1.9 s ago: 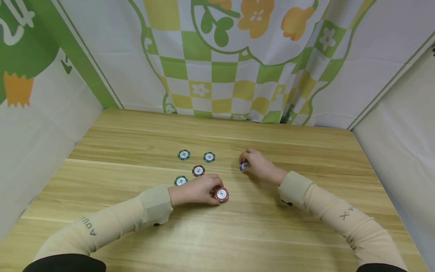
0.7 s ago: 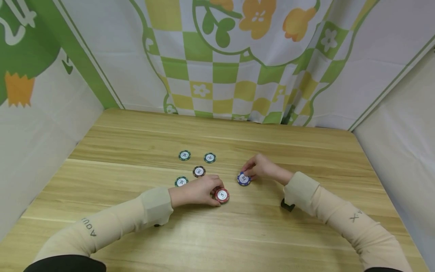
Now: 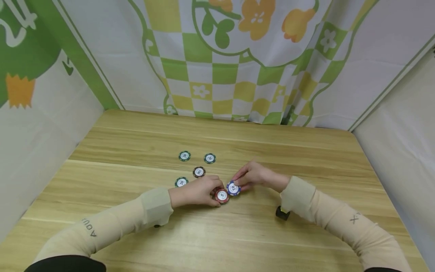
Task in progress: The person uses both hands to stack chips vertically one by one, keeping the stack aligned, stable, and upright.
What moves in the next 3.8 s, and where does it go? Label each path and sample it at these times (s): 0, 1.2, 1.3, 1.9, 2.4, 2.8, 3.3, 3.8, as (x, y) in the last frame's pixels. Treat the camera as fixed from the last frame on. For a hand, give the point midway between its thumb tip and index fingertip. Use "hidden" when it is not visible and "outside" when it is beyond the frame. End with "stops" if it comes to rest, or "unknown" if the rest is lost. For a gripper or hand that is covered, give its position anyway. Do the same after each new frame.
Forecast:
blue poker chip: (233, 188) (225, 194) stops
left hand: (216, 197) (216, 197) (216, 197) (216, 197) (216, 197) (216, 196) (215, 197) (209, 187)
right hand: (228, 182) (223, 189) (222, 189) (221, 190) (222, 192) (219, 198) stops

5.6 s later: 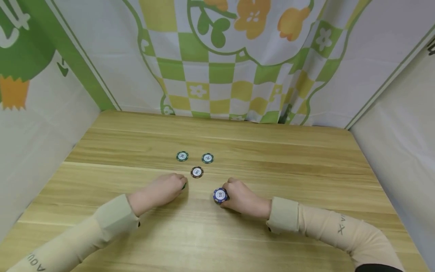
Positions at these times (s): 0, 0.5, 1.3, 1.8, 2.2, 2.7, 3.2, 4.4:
green poker chip: (183, 185) (183, 187) (185, 191) (198, 193) (208, 192) (213, 191) (217, 194) (221, 194)
left hand: (178, 184) (179, 186) (184, 187) (196, 186) (203, 185) (208, 185) (211, 187) (213, 188)

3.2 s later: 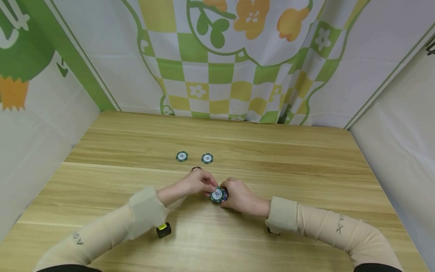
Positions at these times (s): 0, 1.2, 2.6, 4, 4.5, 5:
left hand: (210, 187) (213, 188) (197, 160) (179, 158) stops

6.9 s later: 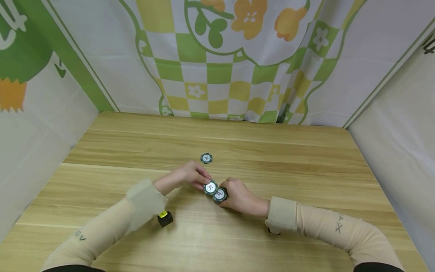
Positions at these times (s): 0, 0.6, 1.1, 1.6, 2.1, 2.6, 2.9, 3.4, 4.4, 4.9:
green poker chip: (211, 187) (215, 191) (218, 193) stops
left hand: (205, 181) (209, 185) (211, 187) (212, 188) (210, 182) (206, 166) (204, 158) stops

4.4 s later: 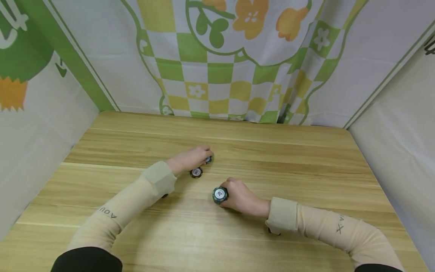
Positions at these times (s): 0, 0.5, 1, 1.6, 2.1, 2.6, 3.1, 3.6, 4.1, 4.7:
green poker chip: (208, 159) (206, 159) (204, 160) (207, 164) (208, 174) (210, 182) (213, 188) (216, 190) (218, 193) (219, 194)
left hand: (204, 160) (204, 157) (202, 156) (205, 161) (207, 170) (208, 177) (209, 181) (211, 184) (213, 187) (213, 188)

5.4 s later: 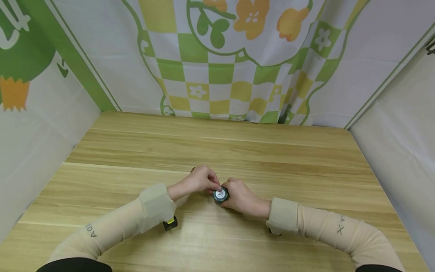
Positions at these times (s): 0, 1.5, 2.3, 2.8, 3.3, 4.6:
dark brown poker chip: hidden hidden (199, 173) (198, 173) (195, 175) (210, 186)
left hand: (214, 188) (202, 172) (195, 174) (195, 174) (195, 173) (206, 180)

